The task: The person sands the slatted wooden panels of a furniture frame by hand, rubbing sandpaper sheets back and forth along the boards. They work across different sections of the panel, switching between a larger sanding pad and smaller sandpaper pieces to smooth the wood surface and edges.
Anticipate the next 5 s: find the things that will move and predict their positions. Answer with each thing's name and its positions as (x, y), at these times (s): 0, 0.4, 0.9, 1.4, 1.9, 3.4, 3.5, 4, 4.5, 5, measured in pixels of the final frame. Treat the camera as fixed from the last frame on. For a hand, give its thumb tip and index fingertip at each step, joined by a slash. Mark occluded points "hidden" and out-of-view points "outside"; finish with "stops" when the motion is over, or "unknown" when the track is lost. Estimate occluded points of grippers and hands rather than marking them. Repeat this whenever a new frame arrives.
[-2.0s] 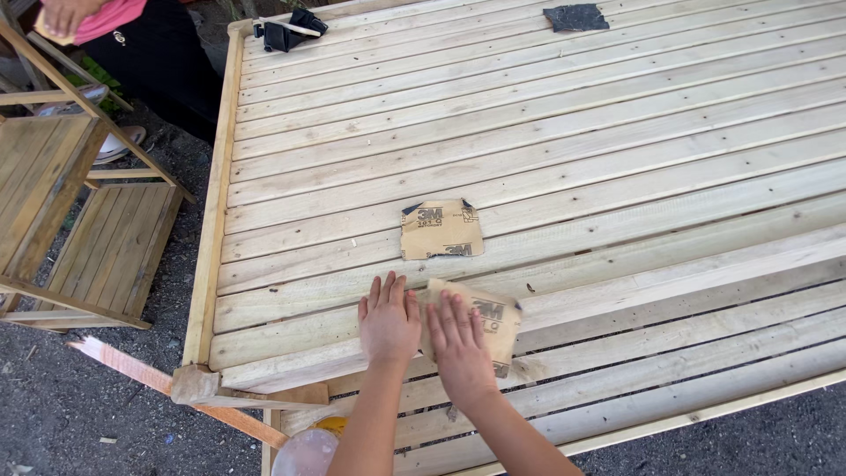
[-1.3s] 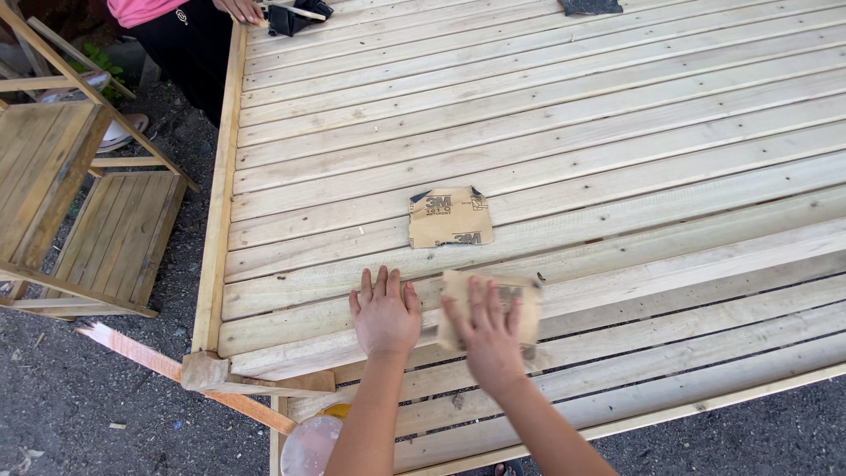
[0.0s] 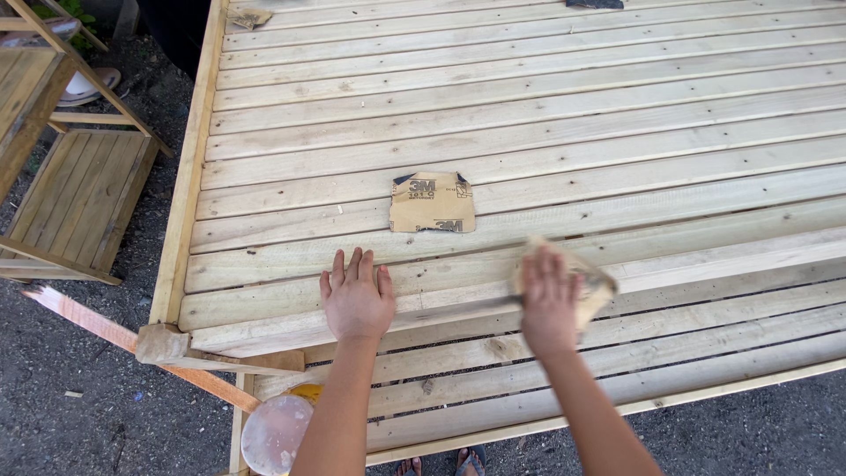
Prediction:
tan 3M sandpaper sheet with dark grit: (568, 287) (468, 316) (552, 305) (627, 294) (637, 291) (521, 304) (475, 309) (555, 296) (642, 285) (585, 288)
right hand: (541, 298)/(530, 251) (445, 328)/(438, 281) (515, 320)/(520, 271) (580, 291)/(595, 240) (587, 303)/(586, 260) (476, 308)/(475, 289) (431, 308)/(430, 289) (519, 301)/(518, 274) (593, 287)/(585, 263) (560, 298)/(546, 276)

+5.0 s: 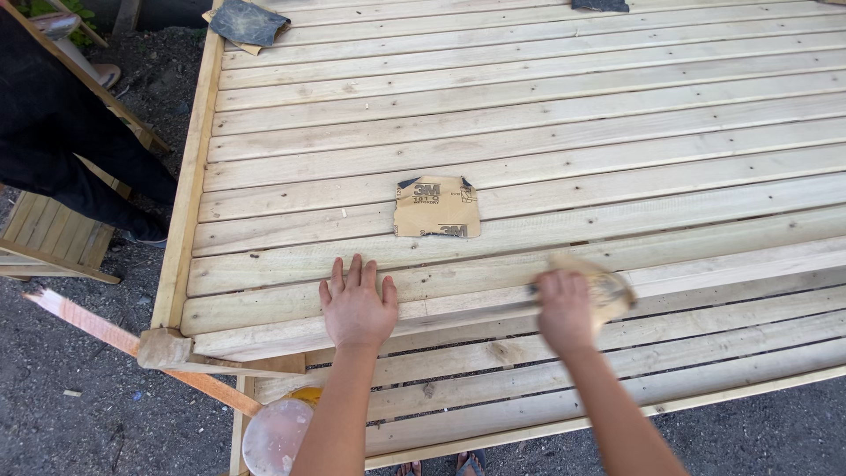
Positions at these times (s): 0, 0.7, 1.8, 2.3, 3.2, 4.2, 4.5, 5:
tan 3M sandpaper sheet with dark grit: (587, 294) (623, 290) (453, 318) (536, 294) (481, 301) (505, 312) (508, 310) (514, 305)
right hand: (561, 303)/(548, 281) (582, 300)/(567, 274) (435, 337)/(424, 289) (515, 306)/(496, 256) (449, 314)/(439, 272) (467, 318)/(454, 272) (479, 321)/(453, 278) (487, 315)/(477, 270)

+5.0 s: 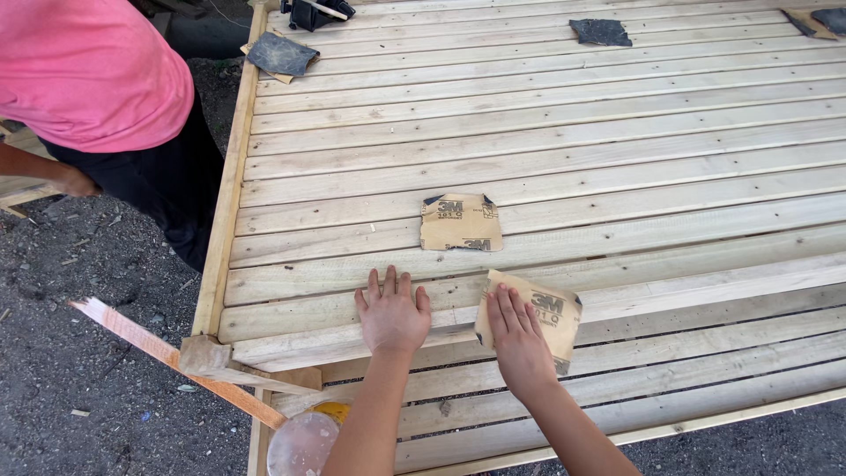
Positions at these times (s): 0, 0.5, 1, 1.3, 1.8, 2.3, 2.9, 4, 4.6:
tan 3M sandpaper sheet with dark grit: (531, 320) (533, 300) (589, 309) (630, 299) (711, 292) (612, 291) (646, 301) (571, 308) (556, 310)
left hand: (420, 291)/(403, 274) (435, 288)/(411, 268) (433, 291)/(411, 269) (427, 291)/(407, 268) (426, 289)/(406, 268) (432, 285)/(403, 265) (437, 287)/(413, 264) (437, 286)/(411, 260) (420, 284)/(397, 259)
right hand: (504, 330)/(494, 286) (516, 318)/(504, 278) (591, 318)/(574, 272) (599, 307)/(591, 255) (663, 295)/(675, 242) (593, 305)/(558, 259) (599, 308)/(609, 267) (540, 322)/(532, 277) (531, 314)/(517, 265)

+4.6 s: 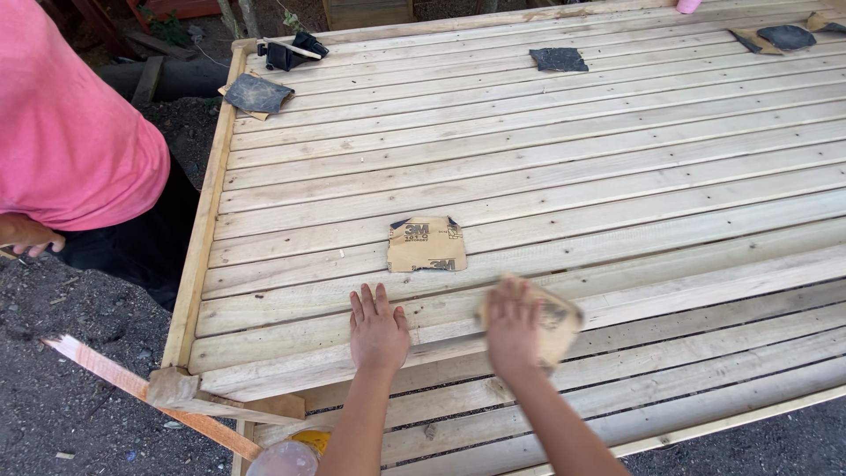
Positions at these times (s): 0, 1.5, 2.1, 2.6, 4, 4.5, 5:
tan 3M sandpaper sheet with dark grit: (534, 325) (461, 353) (481, 348) (644, 319) (654, 317) (473, 342) (565, 337)
right hand: (510, 331)/(494, 283) (423, 364)/(416, 317) (444, 355)/(442, 329) (610, 324)/(593, 301) (610, 319)/(595, 292) (434, 361)/(419, 333) (523, 333)/(519, 310)

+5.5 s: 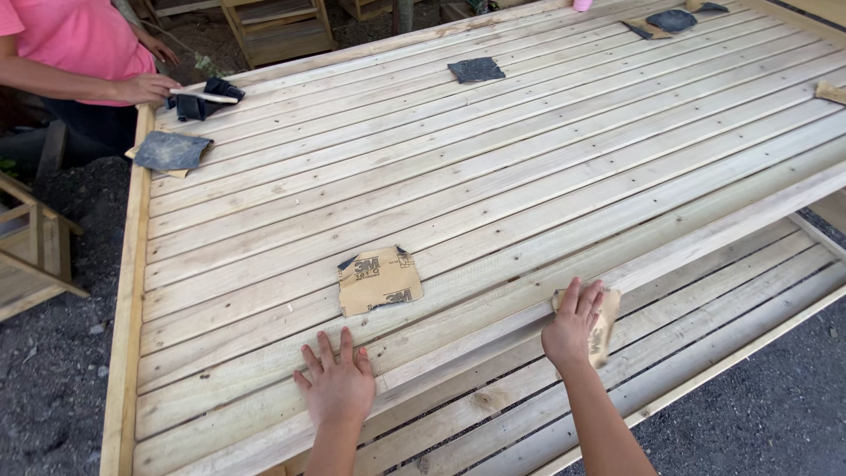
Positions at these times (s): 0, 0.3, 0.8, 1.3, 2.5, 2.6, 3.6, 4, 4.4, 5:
tan 3M sandpaper sheet with dark grit: (591, 321) (457, 363) (464, 363) (470, 363) (506, 346) (493, 351) (510, 350) (498, 358) (514, 355) (513, 362)
left hand: (359, 352)/(342, 329) (382, 347)/(362, 320) (377, 347)/(355, 322) (366, 348)/(341, 324) (362, 353)/(339, 329) (362, 354)/(339, 330) (424, 339)/(403, 310) (442, 332)/(420, 304) (455, 328)/(434, 301) (494, 333)/(485, 302)
right hand: (555, 323)/(573, 271) (457, 348)/(493, 326) (495, 316)/(535, 312) (540, 322)/(528, 325) (505, 326)/(528, 342) (501, 326)/(527, 338) (513, 328)/(543, 333) (510, 335)/(532, 337) (538, 332)/(550, 327) (534, 346)/(545, 337)

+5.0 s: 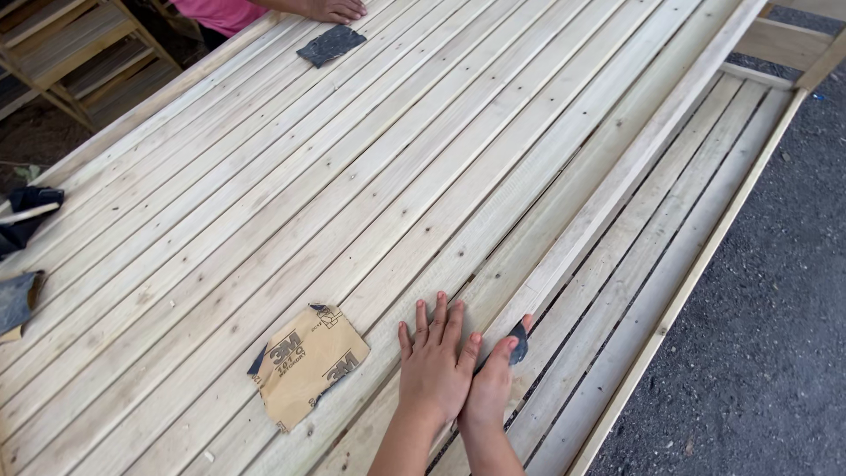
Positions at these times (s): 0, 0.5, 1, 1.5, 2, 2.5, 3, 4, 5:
tan 3M sandpaper sheet with dark grit: (513, 348) (528, 338) (559, 313) (569, 296) (583, 273) (580, 281) (557, 312) (559, 318) (569, 303)
left hand: (480, 333)/(456, 299) (490, 334)/(501, 311) (502, 328)/(491, 284) (499, 325)/(487, 281) (500, 324)/(488, 280) (502, 325)/(490, 281) (501, 322)/(490, 278) (500, 326)/(489, 283) (510, 311)/(500, 273)
right hand: (527, 324)/(534, 302) (533, 324)/(542, 298) (556, 304)/(560, 282) (563, 292)/(534, 275) (578, 266)/(571, 244) (573, 282)/(574, 259) (556, 307)/(543, 288) (561, 302)/(532, 286) (570, 293)/(537, 279)

